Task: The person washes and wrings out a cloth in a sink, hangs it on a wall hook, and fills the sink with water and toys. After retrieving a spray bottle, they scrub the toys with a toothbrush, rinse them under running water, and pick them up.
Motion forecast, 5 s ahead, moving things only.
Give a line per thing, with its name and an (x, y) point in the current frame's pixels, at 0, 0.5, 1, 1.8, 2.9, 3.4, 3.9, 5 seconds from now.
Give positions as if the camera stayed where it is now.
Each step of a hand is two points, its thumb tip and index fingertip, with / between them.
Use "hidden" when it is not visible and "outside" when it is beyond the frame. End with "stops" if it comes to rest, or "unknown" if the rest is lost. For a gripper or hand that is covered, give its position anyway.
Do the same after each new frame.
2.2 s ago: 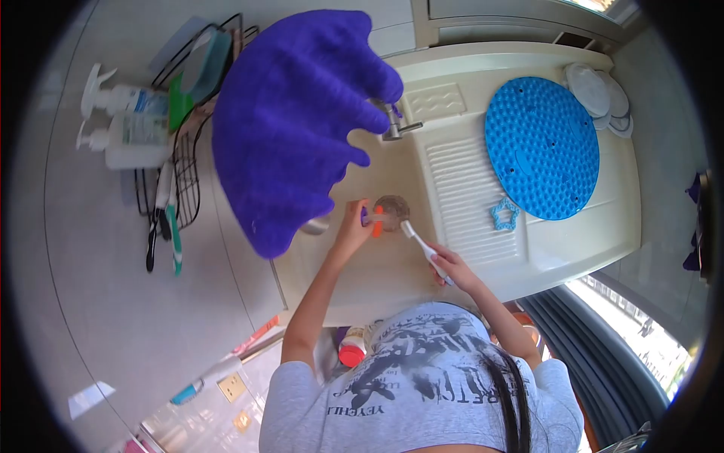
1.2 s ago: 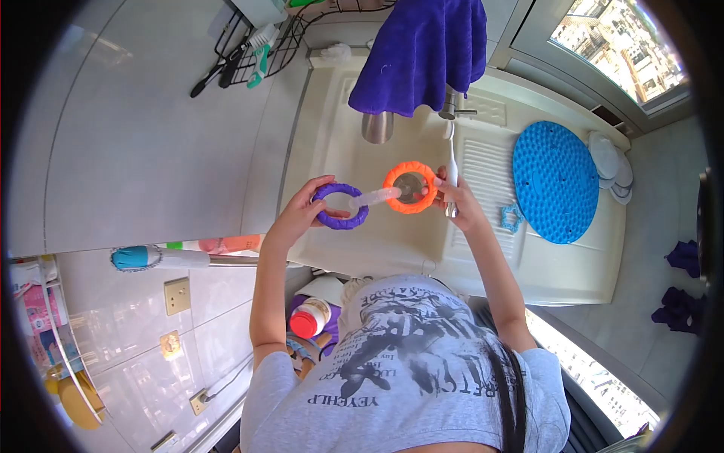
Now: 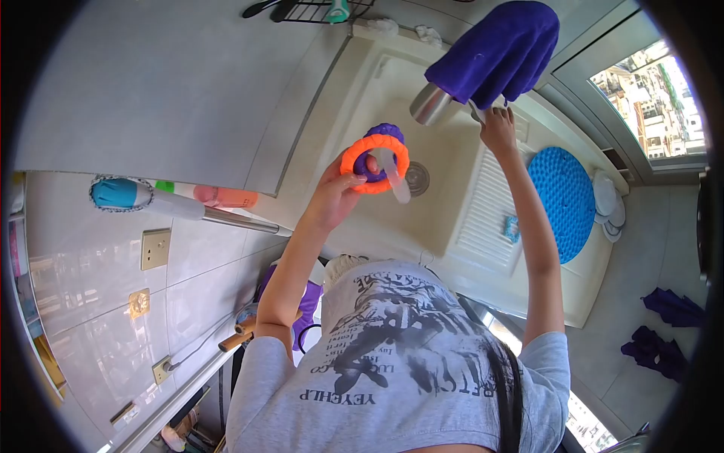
linked purple, clear and orange ring toy: (379, 161) (368, 153) (378, 141) (348, 174) (349, 188) (357, 184) (406, 146) (388, 180)
white toothbrush: (477, 113) (474, 121) (470, 129) (454, 131) (423, 175) (433, 172) (439, 172) hidden
left hand: (360, 181)/(369, 151) (343, 175)/(359, 133) (366, 167)/(367, 124) (341, 170)/(343, 161) (347, 186)/(347, 177) (359, 177)/(358, 172) (410, 136)/(413, 140) (401, 171)/(404, 179)
right hand: (488, 121)/(487, 102) (476, 116)/(482, 109) (463, 132)/(470, 125) (464, 148)/(465, 130) (410, 156)/(409, 151) (428, 159)/(420, 157) (440, 164)/(429, 158) (438, 144)/(427, 128)

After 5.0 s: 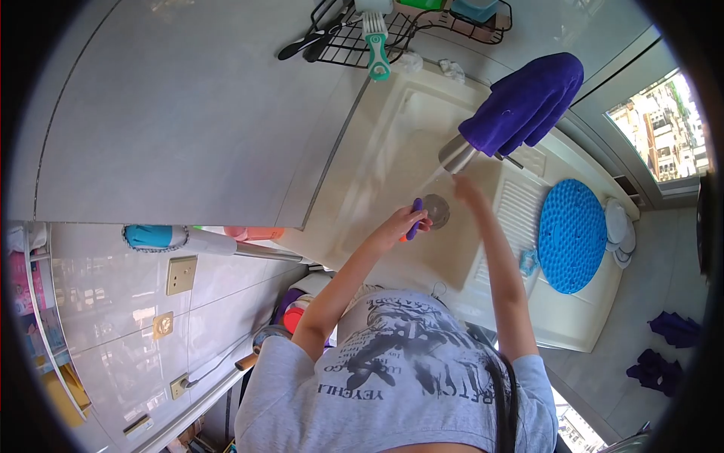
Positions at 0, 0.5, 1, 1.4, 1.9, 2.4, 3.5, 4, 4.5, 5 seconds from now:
linked purple, clear and orange ring toy: (413, 221) (385, 236) (392, 242) (397, 246) (396, 235) (391, 239) (391, 240) (387, 244) (386, 244) (395, 244)
white toothbrush: hidden (426, 214) (385, 228) (392, 241) (384, 239) (382, 242) (384, 241) (385, 241) (386, 239) (414, 221)
metal drain strainer: (433, 211) (433, 211) (433, 211) (433, 211) (432, 210) (431, 210) (449, 176) (431, 202) (347, 148) (373, 96)
left hand: (425, 213)/(427, 220) (398, 217)/(404, 227) (390, 231)/(397, 236) (387, 230)/(393, 234) (380, 229)/(384, 235) (375, 230)/(380, 236) (377, 227)/(383, 232) (378, 233)/(383, 233) (379, 233)/(386, 229) (388, 233)/(397, 231)
right hand: (460, 184)/(449, 168) (434, 232)/(434, 210) (315, 259)/(299, 259) (383, 126)/(388, 108) (372, 85)/(378, 71) (428, 212)/(438, 201) (450, 188)/(443, 183) (428, 207)/(430, 194) (342, 175)/(353, 151) (420, 247)/(411, 218)

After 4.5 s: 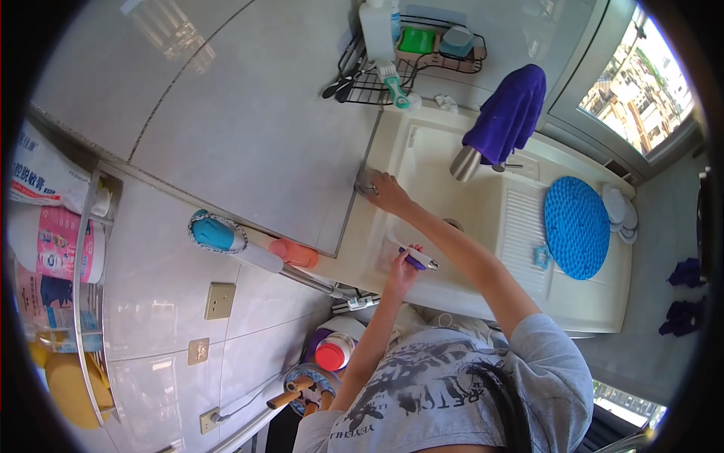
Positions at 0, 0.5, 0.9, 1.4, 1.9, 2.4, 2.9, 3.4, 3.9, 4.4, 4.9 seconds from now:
linked purple, clear and orange ring toy: (414, 259) (422, 258) (419, 258) (414, 257) (412, 260) (436, 196) (443, 208) (417, 244) (430, 242) (440, 221) (475, 274)
white toothbrush: (414, 254) (437, 227) (418, 195) (382, 130) (369, 186) stops
metal drain strainer: (368, 182) (385, 134) stops
left hand: (406, 250)/(412, 247) (415, 249)/(422, 247) (412, 250)/(417, 248) (409, 253)/(414, 251) (424, 252)/(425, 257) (443, 199)/(437, 205) (449, 202)/(446, 209) (416, 233)/(411, 228) (439, 241)/(435, 239) (447, 234)/(437, 243) (471, 257)/(461, 267)
right hand: (369, 202)/(376, 181) (447, 249)/(434, 228) (415, 205)/(414, 193) (374, 142)/(378, 135) (382, 210)/(374, 199) (513, 232)/(505, 226) (524, 258)/(516, 252) (455, 271)/(457, 261) (502, 298)/(499, 289) (521, 252)/(526, 238) (485, 261)/(482, 242)

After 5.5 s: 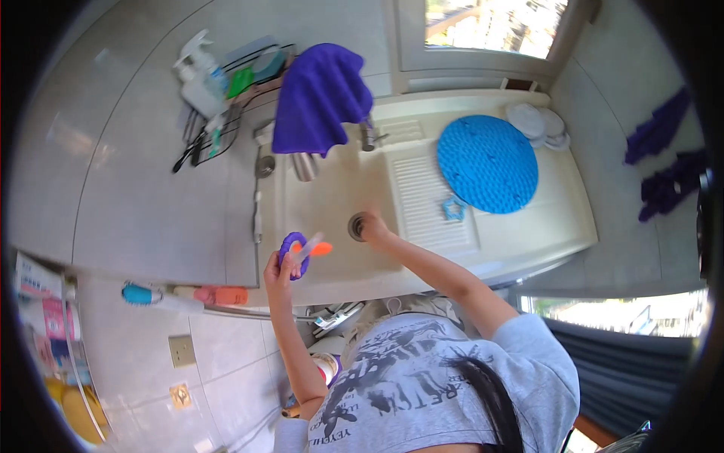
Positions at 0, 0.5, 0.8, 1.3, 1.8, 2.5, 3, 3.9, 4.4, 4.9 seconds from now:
linked purple, clear and orange ring toy: (303, 253) (330, 263) (296, 267) (299, 278) (302, 286) (303, 290) (323, 239) (311, 249) (333, 255) (326, 263)
blue star-shaped toy: (454, 208) (415, 230) (342, 231) (331, 228) (324, 234) (371, 216) (400, 205) (390, 228) (362, 224) hidden
left hand: (291, 253)/(295, 258) (317, 259)/(317, 265) (278, 256)/(286, 263) (284, 273)/(289, 278) (290, 284)/(295, 290) (296, 295)/(300, 300) (318, 237)/(312, 238) (316, 244)/(312, 236) (324, 252)/(322, 240) (317, 247)/(317, 241)
right hand: (350, 236)/(344, 231) (414, 240)/(408, 229) (343, 233)/(332, 228) (330, 231)/(319, 234) (326, 240)/(314, 237) (333, 239)/(321, 237) (400, 209)/(392, 198) (392, 234)/(381, 222) (360, 228)/(349, 224) (382, 238)/(382, 234)

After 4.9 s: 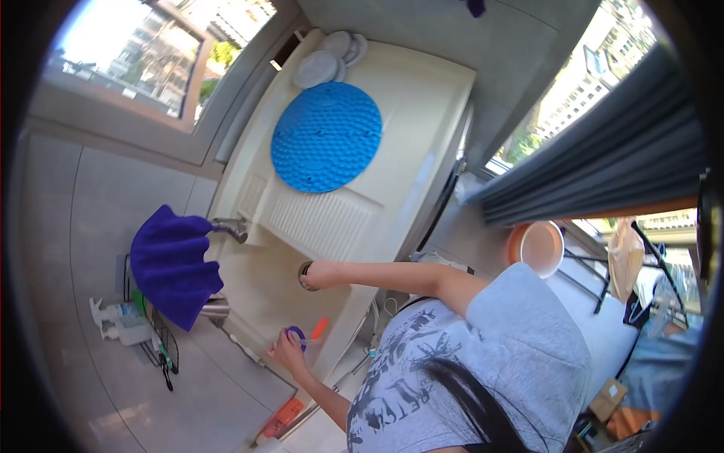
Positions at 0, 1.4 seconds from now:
linked purple, clear and orange ring toy: (307, 335) (513, 330)
left hand: (289, 334)/(285, 330) (484, 310)/(488, 295)
right hand: (309, 289)/(307, 285) (507, 331)/(504, 335)

